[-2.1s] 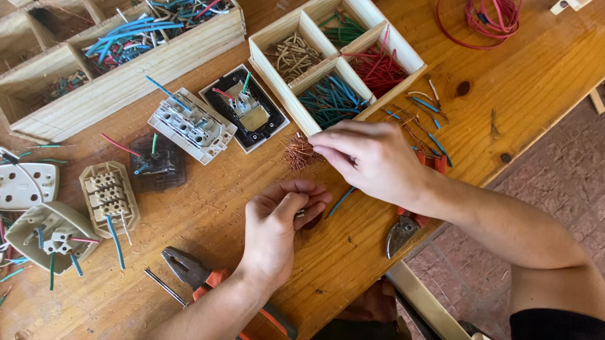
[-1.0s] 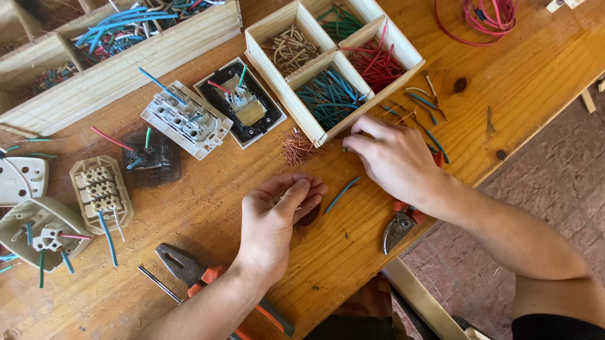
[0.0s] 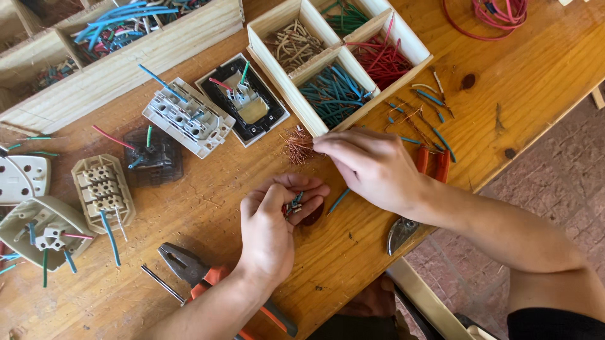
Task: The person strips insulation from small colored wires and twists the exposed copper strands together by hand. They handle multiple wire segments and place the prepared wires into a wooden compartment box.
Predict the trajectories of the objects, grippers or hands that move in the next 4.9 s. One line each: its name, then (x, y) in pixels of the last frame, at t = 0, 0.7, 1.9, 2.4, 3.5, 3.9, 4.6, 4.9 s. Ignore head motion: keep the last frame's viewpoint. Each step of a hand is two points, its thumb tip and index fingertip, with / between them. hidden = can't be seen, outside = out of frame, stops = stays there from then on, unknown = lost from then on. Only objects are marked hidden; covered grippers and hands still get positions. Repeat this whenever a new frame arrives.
bunch of small colored insulation bits: (294, 203) (300, 203) hidden (294, 203) (307, 209) (304, 208) (301, 207) (301, 205)
left hand: (293, 195)/(309, 182) (305, 184)/(316, 183) (313, 181)/(323, 181) (297, 179)/(309, 178) (315, 183)/(327, 182) (308, 179)/(316, 183) stops
right hand: (331, 148)/(318, 148) (356, 140)/(359, 139) (315, 185)/(313, 178) (318, 147)/(304, 144) (351, 173)/(339, 173) (321, 177)/(319, 175) (364, 190)/(355, 182) (354, 180)/(354, 175)

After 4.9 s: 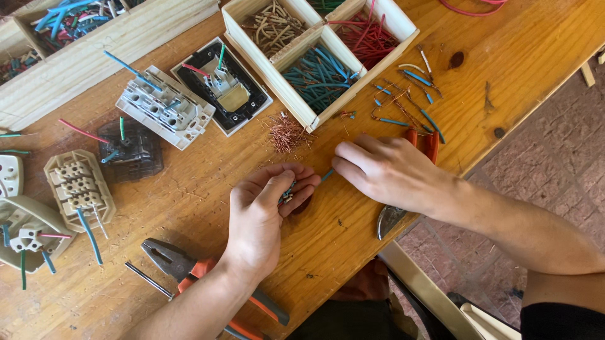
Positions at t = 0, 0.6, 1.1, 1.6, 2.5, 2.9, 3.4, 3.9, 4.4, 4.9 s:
bunch of small colored insulation bits: (287, 194) (286, 196) (284, 199) (302, 193) (298, 194) (295, 193) (296, 194) (299, 199) (296, 200) (294, 202)
left hand: (291, 171)/(302, 170) (309, 181)/(317, 182) (290, 177)/(300, 170) (308, 170)/(319, 168) (307, 171)/(318, 169) (302, 169)/(315, 169) (302, 170)/(315, 170) (307, 165)/(324, 167) (311, 172)/(320, 175) (303, 181)/(313, 174)
right hand: (342, 166)/(342, 161) (316, 181)/(310, 176) (314, 145)/(318, 138) (365, 165)/(351, 153) (359, 161)/(353, 156) (358, 152)/(351, 146) (348, 130)/(340, 124) (313, 171)/(306, 175) (314, 166)/(313, 172) (307, 129)/(293, 131)

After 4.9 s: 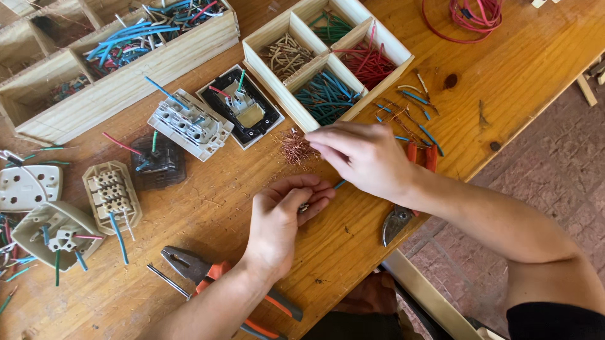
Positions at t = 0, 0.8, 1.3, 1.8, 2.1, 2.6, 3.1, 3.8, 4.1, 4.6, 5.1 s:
left hand: (312, 187)/(321, 181) (310, 180)/(320, 180) (310, 176)/(323, 177) (312, 180)/(324, 184) (305, 181)/(314, 182) (311, 183)/(308, 181) (312, 181)/(321, 179) (313, 181)/(319, 183) (305, 179)/(314, 183) (294, 175)/(316, 176) (296, 169)/(319, 175)
right hand: (316, 138)/(304, 140) (351, 170)/(356, 167) (313, 178)/(308, 179) (315, 152)/(313, 154) (318, 143)/(302, 140) (384, 170)/(372, 161) (337, 191)/(335, 186) (317, 169)/(315, 172) (334, 123)/(329, 130) (326, 138)/(315, 147) (324, 181)/(320, 191)

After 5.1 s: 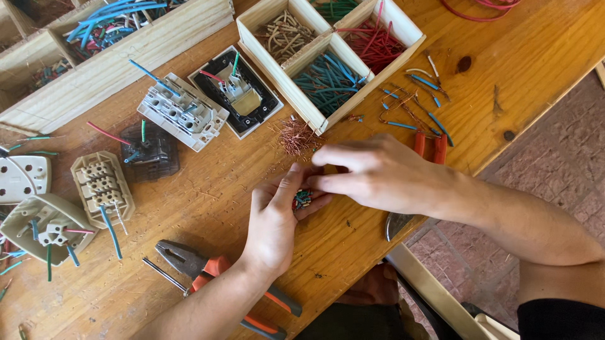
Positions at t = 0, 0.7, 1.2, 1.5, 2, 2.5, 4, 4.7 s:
bunch of small colored insulation bits: (302, 198) (311, 208) (290, 196) (280, 191) (285, 192) (292, 191) (299, 196) (299, 205)
left hand: (297, 162)/(322, 168) (318, 175)/(337, 184) (258, 159)/(309, 161) (242, 160)/(294, 153) (247, 158)/(299, 155) (265, 154)/(312, 163) (336, 193)/(330, 183) (306, 184)/(317, 180)
right hand: (327, 175)/(322, 186) (318, 141)/(308, 141) (326, 151)/(322, 154) (325, 146)/(315, 147) (321, 167)/(312, 171) (376, 130)/(372, 124) (334, 184)/(325, 183) (335, 132)/(299, 126)

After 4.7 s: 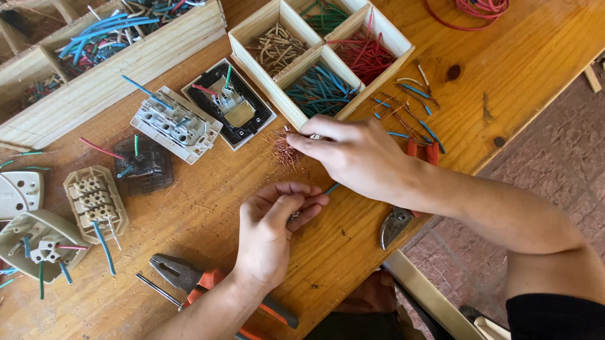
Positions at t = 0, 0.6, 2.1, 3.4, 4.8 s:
left hand: (300, 194)/(310, 191) (295, 183)/(317, 191) (311, 191)/(317, 196) (305, 186)/(317, 192) (285, 198)/(300, 195)
right hand: (327, 142)/(291, 138) (340, 109)/(333, 113) (328, 159)/(322, 157) (335, 157)/(339, 159) (302, 149)/(286, 144)

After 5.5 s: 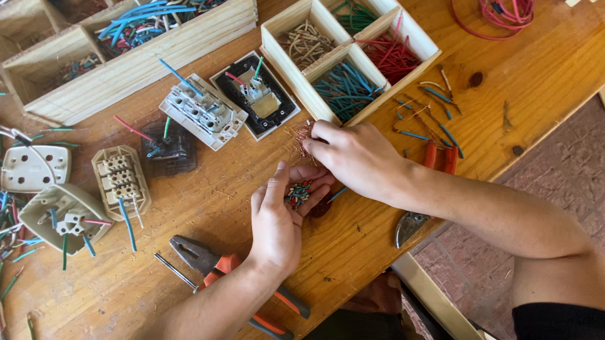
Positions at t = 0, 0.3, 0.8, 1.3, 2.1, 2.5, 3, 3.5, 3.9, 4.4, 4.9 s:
bunch of small colored insulation bits: (298, 194) (296, 194) (300, 197) (301, 197) (326, 193) (332, 198) (317, 198) (304, 197) (310, 196) stops
left hand: (284, 164)/(317, 170) (282, 163)/(317, 170) (277, 158)/(316, 162) (276, 156)/(316, 160) (302, 151)/(342, 164) (335, 165)/(363, 169) (333, 178)/(341, 176) (306, 182)/(314, 176) (313, 172)/(326, 174) (313, 174)/(326, 173) (317, 166)/(335, 173)
right hand: (323, 146)/(318, 151) (315, 148)/(322, 154) (314, 186)/(303, 190) (317, 177)/(302, 181) (422, 148)/(402, 153) (362, 168)/(348, 140) (337, 168)/(336, 171) (325, 148)/(308, 140) (408, 117)/(407, 114) (370, 127)/(371, 126) (357, 164)/(358, 161)

